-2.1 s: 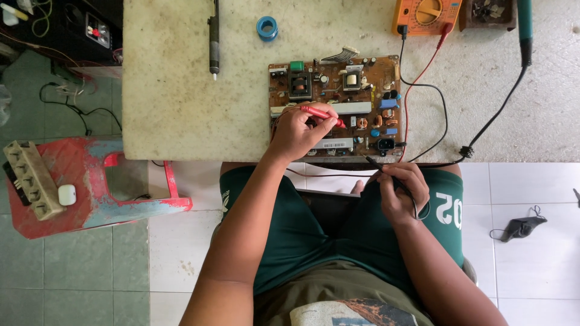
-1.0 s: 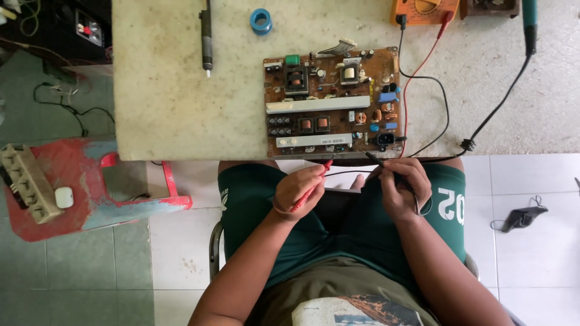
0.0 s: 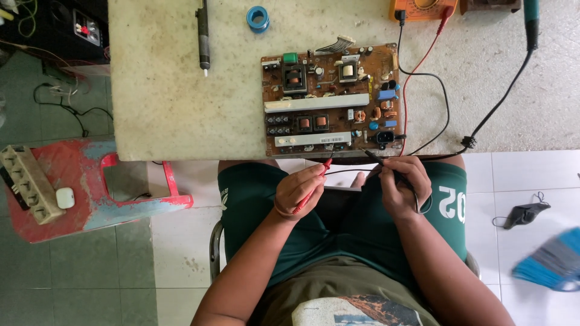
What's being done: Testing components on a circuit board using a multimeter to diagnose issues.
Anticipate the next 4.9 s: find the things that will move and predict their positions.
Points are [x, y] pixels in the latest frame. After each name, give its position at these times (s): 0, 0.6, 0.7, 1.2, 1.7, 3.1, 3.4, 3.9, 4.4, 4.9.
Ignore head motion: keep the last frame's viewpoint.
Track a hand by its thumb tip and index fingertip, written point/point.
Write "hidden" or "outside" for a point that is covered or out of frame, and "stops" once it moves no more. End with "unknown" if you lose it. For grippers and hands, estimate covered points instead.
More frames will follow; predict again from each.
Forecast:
black multimeter probe: [387, 167] [387, 167] [387, 167] [374, 171] [371, 169] [371, 167] [371, 168] [371, 167] [373, 168] [382, 166]
right hand: [387, 164]/[385, 163] [387, 164]/[385, 163] [387, 165]/[384, 163] [368, 170]/[368, 169] [368, 168]/[367, 167] [368, 167]/[368, 165] [367, 166]/[367, 164] [367, 166]/[367, 164] [366, 167]/[368, 164] [378, 164]/[379, 163]

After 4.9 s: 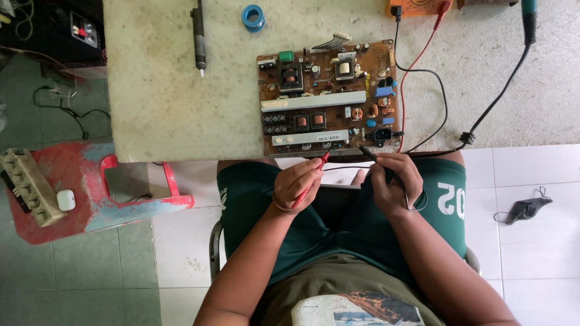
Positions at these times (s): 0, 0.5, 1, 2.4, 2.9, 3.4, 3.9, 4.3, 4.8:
red multimeter probe: [309, 182] [309, 182] [313, 188] [321, 183] [321, 183] [322, 183] [312, 188] [321, 129] [319, 124]
left hand: [323, 173]/[323, 172] [323, 173]/[323, 172] [327, 179]/[327, 178] [334, 176]/[336, 172] [335, 176]/[337, 174] [334, 176]/[336, 174] [329, 180]/[327, 177] [335, 124]/[336, 122] [333, 120]/[334, 118]

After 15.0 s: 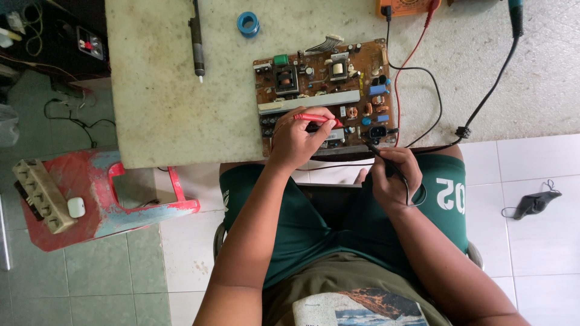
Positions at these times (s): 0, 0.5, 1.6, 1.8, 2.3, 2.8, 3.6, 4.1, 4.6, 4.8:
red multimeter probe: [318, 119] [318, 118] [317, 119] [317, 118] [317, 118] [317, 119] [317, 118] [318, 119] [317, 119] [304, 113]
left hand: [332, 121]/[333, 118] [332, 121]/[334, 118] [333, 120]/[332, 118] [333, 120]/[333, 118] [333, 120]/[333, 117] [334, 121]/[333, 117] [334, 119]/[334, 117] [333, 120]/[333, 117] [332, 120]/[332, 118] [321, 113]/[321, 112]

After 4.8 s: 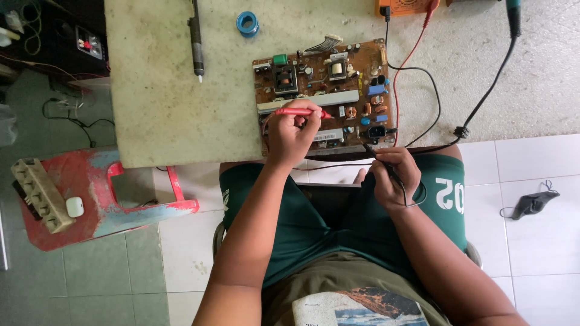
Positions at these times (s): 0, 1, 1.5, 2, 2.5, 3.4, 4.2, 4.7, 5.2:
red multimeter probe: [303, 112] [303, 112] [303, 113] [305, 112] [306, 113] [305, 112] [316, 77] [341, 48] [338, 52]
black multimeter probe: [383, 159] [383, 160] [382, 159] [382, 159] [404, 147] [401, 64] stops
left hand: [320, 113]/[320, 112] [320, 111]/[320, 109] [320, 113]/[319, 111] [321, 112]/[319, 110] [319, 110]/[320, 110] [317, 111]/[318, 109] [335, 77]/[335, 74] [355, 51]/[355, 52] [352, 54]/[350, 59]
right hand: [377, 158]/[377, 157] [377, 157]/[377, 156] [377, 157]/[378, 157] [376, 157]/[377, 156] [398, 144]/[397, 139] [391, 67]/[394, 67] [392, 63]/[392, 63] stops

